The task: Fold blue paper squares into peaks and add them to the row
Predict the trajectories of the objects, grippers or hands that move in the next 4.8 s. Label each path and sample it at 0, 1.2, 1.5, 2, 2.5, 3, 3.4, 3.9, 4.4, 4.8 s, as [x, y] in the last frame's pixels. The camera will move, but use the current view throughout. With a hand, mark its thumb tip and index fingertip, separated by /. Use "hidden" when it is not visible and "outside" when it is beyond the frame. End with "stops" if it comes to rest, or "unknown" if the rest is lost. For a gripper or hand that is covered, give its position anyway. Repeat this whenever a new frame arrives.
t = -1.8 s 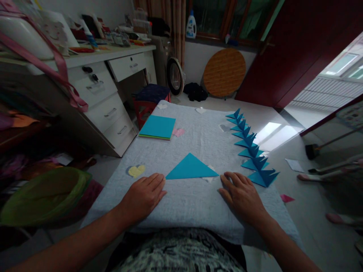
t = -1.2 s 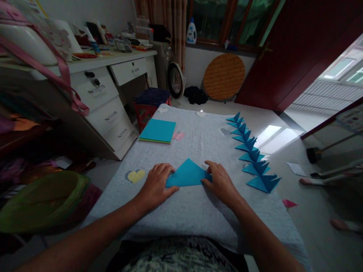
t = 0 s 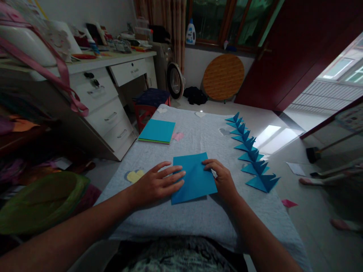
left hand: [173, 185]/[184, 188] [182, 189]/[183, 190] [184, 177]/[184, 174] [181, 173]/[186, 165] [178, 175]/[184, 170] [178, 172]/[185, 167] [178, 172]/[185, 165] stops
right hand: [208, 172]/[204, 172] [201, 190]/[191, 181] [202, 178]/[200, 184] [202, 175]/[199, 170] [202, 176]/[197, 176] [203, 176]/[197, 175] stops

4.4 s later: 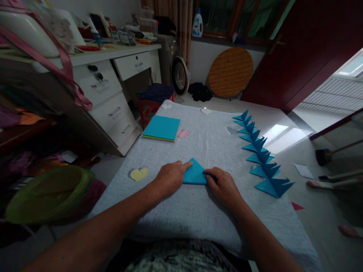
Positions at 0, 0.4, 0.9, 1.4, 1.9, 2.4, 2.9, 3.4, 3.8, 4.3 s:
left hand: [181, 171]/[190, 163] [182, 171]/[191, 162] [181, 170]/[190, 162] [184, 170]/[191, 164] [171, 170]/[178, 162] [189, 199]/[192, 184] [161, 197]/[164, 187] [185, 186]/[198, 177] [182, 202]/[191, 182] [182, 205]/[191, 189]
right hand: [207, 176]/[202, 174] [207, 176]/[201, 173] [208, 176]/[201, 174] [192, 185]/[188, 173] [190, 187]/[188, 173] [194, 187]/[189, 174] [190, 192]/[185, 175] [185, 205]/[184, 184] [188, 211]/[184, 183] [209, 207]/[204, 185]

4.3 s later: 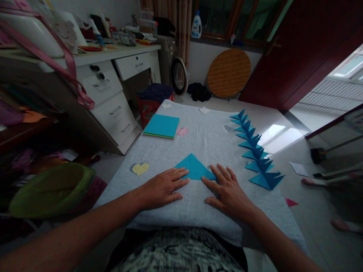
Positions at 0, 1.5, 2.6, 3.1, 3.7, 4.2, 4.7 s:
blue origami paper sheet: [193, 169] [191, 168] [190, 168] [193, 167] [190, 162] [201, 149] [196, 166]
left hand: [181, 197]/[190, 182] [163, 193]/[169, 180] [185, 183]/[185, 155] [185, 178]/[188, 159] [184, 153]/[180, 146] [186, 155]/[182, 151] [180, 164]/[189, 162]
right hand: [206, 199]/[202, 179] [181, 197]/[180, 177] [201, 171]/[201, 157] [203, 165]/[207, 166] [211, 162]/[209, 153] [210, 160]/[210, 154] [210, 165]/[204, 163]

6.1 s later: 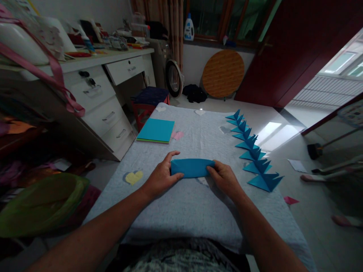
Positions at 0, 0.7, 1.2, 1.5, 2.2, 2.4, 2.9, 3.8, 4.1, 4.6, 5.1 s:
left hand: [183, 175]/[179, 154] [181, 171]/[182, 168] [178, 170]/[181, 166] [177, 170]/[180, 166] [178, 170]/[182, 166] [179, 169]/[182, 168] [178, 169]/[180, 166] [176, 167]/[178, 165] [175, 168]/[178, 164] [175, 168]/[178, 165] [182, 169]/[184, 168]
right hand: [208, 167]/[208, 172] [207, 169]/[209, 157] [207, 169]/[208, 159] [207, 168]/[207, 162] [207, 170]/[206, 165] [208, 171]/[207, 166] [208, 171]/[207, 166] [208, 171]/[207, 166] [207, 171]/[207, 166] [207, 170]/[207, 166] [208, 170]/[209, 165]

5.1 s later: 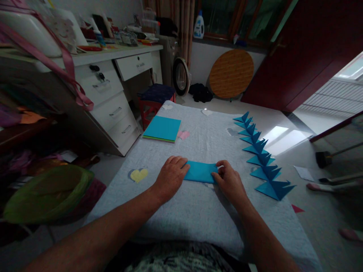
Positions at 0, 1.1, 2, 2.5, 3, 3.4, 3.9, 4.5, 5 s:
left hand: [187, 170]/[189, 168] [199, 205]/[201, 176] [181, 204]/[181, 178] [179, 202]/[178, 178] [177, 195]/[175, 180] [186, 180]/[189, 163] [192, 167]/[195, 170] [189, 171]/[194, 170] [185, 174]/[190, 176]
right hand: [214, 173]/[215, 167] [207, 180]/[201, 181] [190, 201]/[191, 181] [215, 202]/[214, 185] [222, 191]/[220, 181] [214, 168]/[213, 163] [219, 170]/[217, 169] [216, 172]/[203, 161] [212, 177]/[203, 177]

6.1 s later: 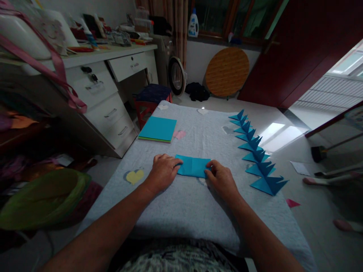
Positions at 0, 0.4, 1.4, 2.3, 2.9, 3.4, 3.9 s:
left hand: [179, 166]/[183, 164] [179, 164]/[183, 162] [186, 170]/[192, 167] [190, 175]/[193, 170] stops

